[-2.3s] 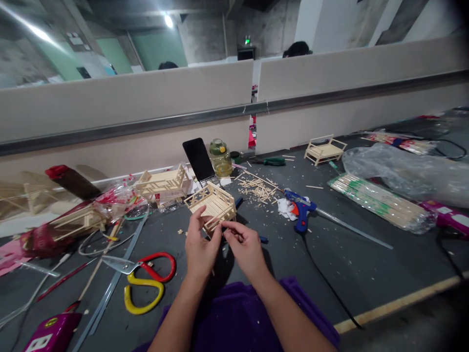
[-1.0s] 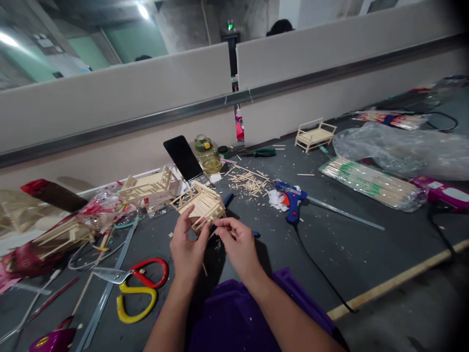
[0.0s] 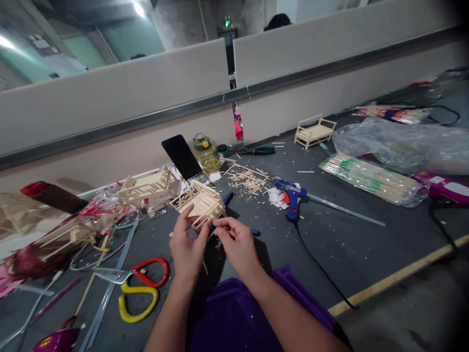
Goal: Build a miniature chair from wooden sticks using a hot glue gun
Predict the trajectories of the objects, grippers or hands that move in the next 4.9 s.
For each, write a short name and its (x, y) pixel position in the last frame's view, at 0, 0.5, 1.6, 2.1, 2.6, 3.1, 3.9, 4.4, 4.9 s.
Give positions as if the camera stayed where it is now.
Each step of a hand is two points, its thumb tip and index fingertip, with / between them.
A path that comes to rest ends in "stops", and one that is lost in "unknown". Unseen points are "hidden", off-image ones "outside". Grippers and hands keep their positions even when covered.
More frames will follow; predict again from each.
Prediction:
right hand: (219, 229)/(213, 225) (218, 229)/(213, 225) (218, 230)/(212, 226) (217, 230)/(212, 226) (218, 231)/(212, 227) (217, 232)/(211, 228) (217, 231)/(211, 228) (227, 221)/(224, 217) (227, 221)/(224, 218)

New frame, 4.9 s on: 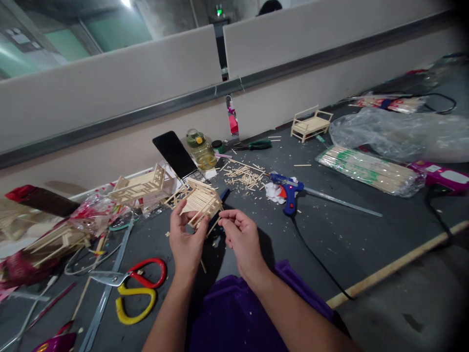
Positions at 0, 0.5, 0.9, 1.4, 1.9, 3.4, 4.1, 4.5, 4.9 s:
miniature wooden stick chair: (196, 199) (196, 200) (196, 200) (197, 200) (197, 200) (197, 201) (196, 204) (192, 205) (182, 207)
thin wooden stick: (213, 228) (212, 228) (212, 228) (212, 228) (212, 229) (212, 229) (214, 227) (209, 227) (190, 225)
left hand: (208, 217)/(187, 200) (207, 217)/(187, 201) (207, 218)/(187, 201) (206, 219)/(187, 202) (207, 218)/(189, 201) (207, 217)/(189, 201) (207, 235)/(197, 212) (199, 231)/(194, 216) (172, 225)/(168, 213)
right hand: (223, 219)/(220, 216) (221, 221)/(219, 218) (220, 221)/(218, 218) (221, 221)/(219, 218) (222, 221)/(218, 218) (219, 221)/(217, 218) (226, 218)/(226, 210) (215, 227)/(226, 200) (204, 230)/(213, 201)

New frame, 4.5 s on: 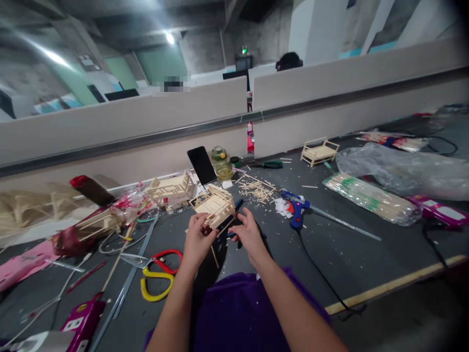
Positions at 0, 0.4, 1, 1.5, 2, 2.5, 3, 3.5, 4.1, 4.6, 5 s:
miniature wooden stick chair: (214, 206) (203, 207) (198, 209) (193, 207) (194, 210) (195, 209) (211, 207) (204, 207) stops
thin wooden stick: (226, 227) (212, 222) (207, 222) (203, 225) (208, 223) (208, 224) hidden hidden hidden hidden hidden
thin wooden stick: hidden hidden hidden hidden hidden hidden hidden hidden hidden (179, 220) (211, 219)
left hand: (217, 229)/(215, 216) (199, 219)/(195, 210) (194, 218)/(190, 211) (194, 219)/(191, 211) (195, 219)/(193, 211) (196, 221)/(194, 212) (209, 230)/(211, 222) (169, 221)/(174, 213) (191, 239)/(194, 238) (184, 219)/(181, 214) (209, 226)/(205, 209)
right hand: (232, 227)/(242, 206) (225, 226)/(232, 205) (230, 222)/(234, 220) (209, 218)/(213, 218) (257, 204)/(251, 212) (237, 211)/(237, 203) (238, 220)/(234, 205) (250, 203)/(250, 200) (252, 204)/(256, 198) (255, 201)/(256, 198) (218, 220)/(217, 218)

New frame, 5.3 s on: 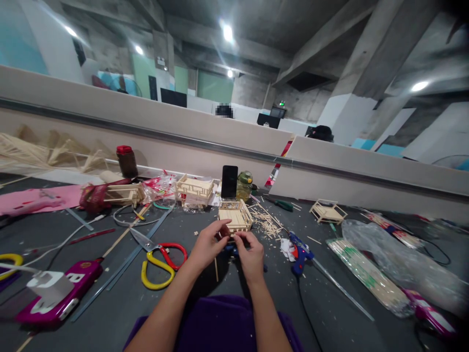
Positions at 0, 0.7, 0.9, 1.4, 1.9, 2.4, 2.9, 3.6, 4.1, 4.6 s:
thin wooden stick: (232, 235) (234, 234) (234, 236) (234, 236) (232, 241) (231, 241) (234, 237) (235, 237) (220, 222) (223, 221)
left hand: (227, 236)/(232, 221) (234, 238)/(233, 238) (233, 237)/(231, 235) (235, 239)/(233, 237) (234, 236)/(233, 233) (232, 236)/(230, 230) (236, 241)/(235, 237) (236, 241)/(235, 237) (222, 225)/(221, 221) (226, 227)/(225, 221)
right hand: (237, 236)/(234, 236) (237, 235)/(235, 234) (238, 235)/(236, 237) (238, 235)/(234, 238) (235, 239)/(235, 246) (238, 237)/(235, 242) (237, 238)/(236, 241) (237, 237)/(235, 239) (217, 346)/(212, 343) (326, 273)/(303, 309)

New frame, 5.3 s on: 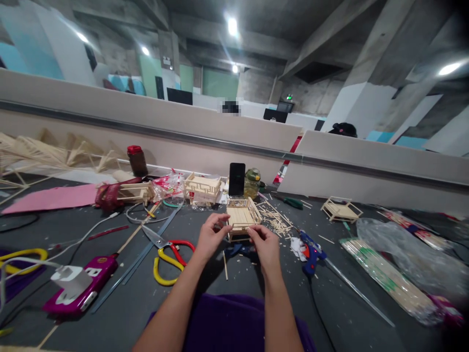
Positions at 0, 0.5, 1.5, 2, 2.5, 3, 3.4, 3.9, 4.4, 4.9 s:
thin wooden stick: (240, 228) (237, 230) (248, 227) (249, 226) (248, 225) (248, 224) (248, 224) (248, 224) (248, 224) (244, 225)
left hand: (233, 227)/(232, 220) (237, 232)/(237, 228) (238, 232)/(236, 233) (238, 230)/(235, 230) (239, 229)/(236, 217) stops
right hand: (248, 228)/(248, 228) (240, 232)/(238, 232) (261, 224)/(257, 222) (268, 224)/(265, 223) (266, 223)/(264, 223) (267, 223)/(264, 222) (268, 222)/(264, 222) (268, 223)/(264, 223) (268, 223)/(264, 223) (286, 224)/(281, 224)

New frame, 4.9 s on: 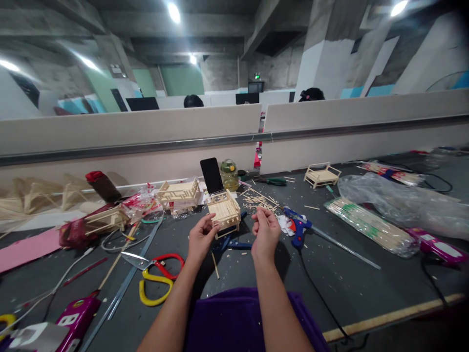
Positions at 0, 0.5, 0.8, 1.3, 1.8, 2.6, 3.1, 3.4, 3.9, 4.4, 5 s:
thin wooden stick: (225, 221) (225, 221) (225, 221) (225, 220) (225, 220) (225, 221) (224, 221) (224, 221) (220, 224) (211, 220) (202, 221)
left hand: (220, 226)/(215, 215) (219, 226)/(217, 218) (219, 226)/(216, 217) (219, 226)/(216, 216) (219, 226)/(216, 217) (219, 227)/(217, 218) (219, 227)/(217, 220) (219, 227)/(218, 222) (217, 229)/(218, 221) (215, 228)/(216, 217) (202, 232)/(201, 219)
right hand: (260, 209)/(258, 210) (256, 209)/(255, 211) (256, 209)/(255, 210) (254, 210)/(253, 211) (253, 211)/(252, 211) (252, 211)/(252, 212) (255, 214)/(256, 212) (283, 231)/(285, 226) (231, 227)/(228, 221) (212, 219)/(212, 220) (202, 214)/(200, 211)

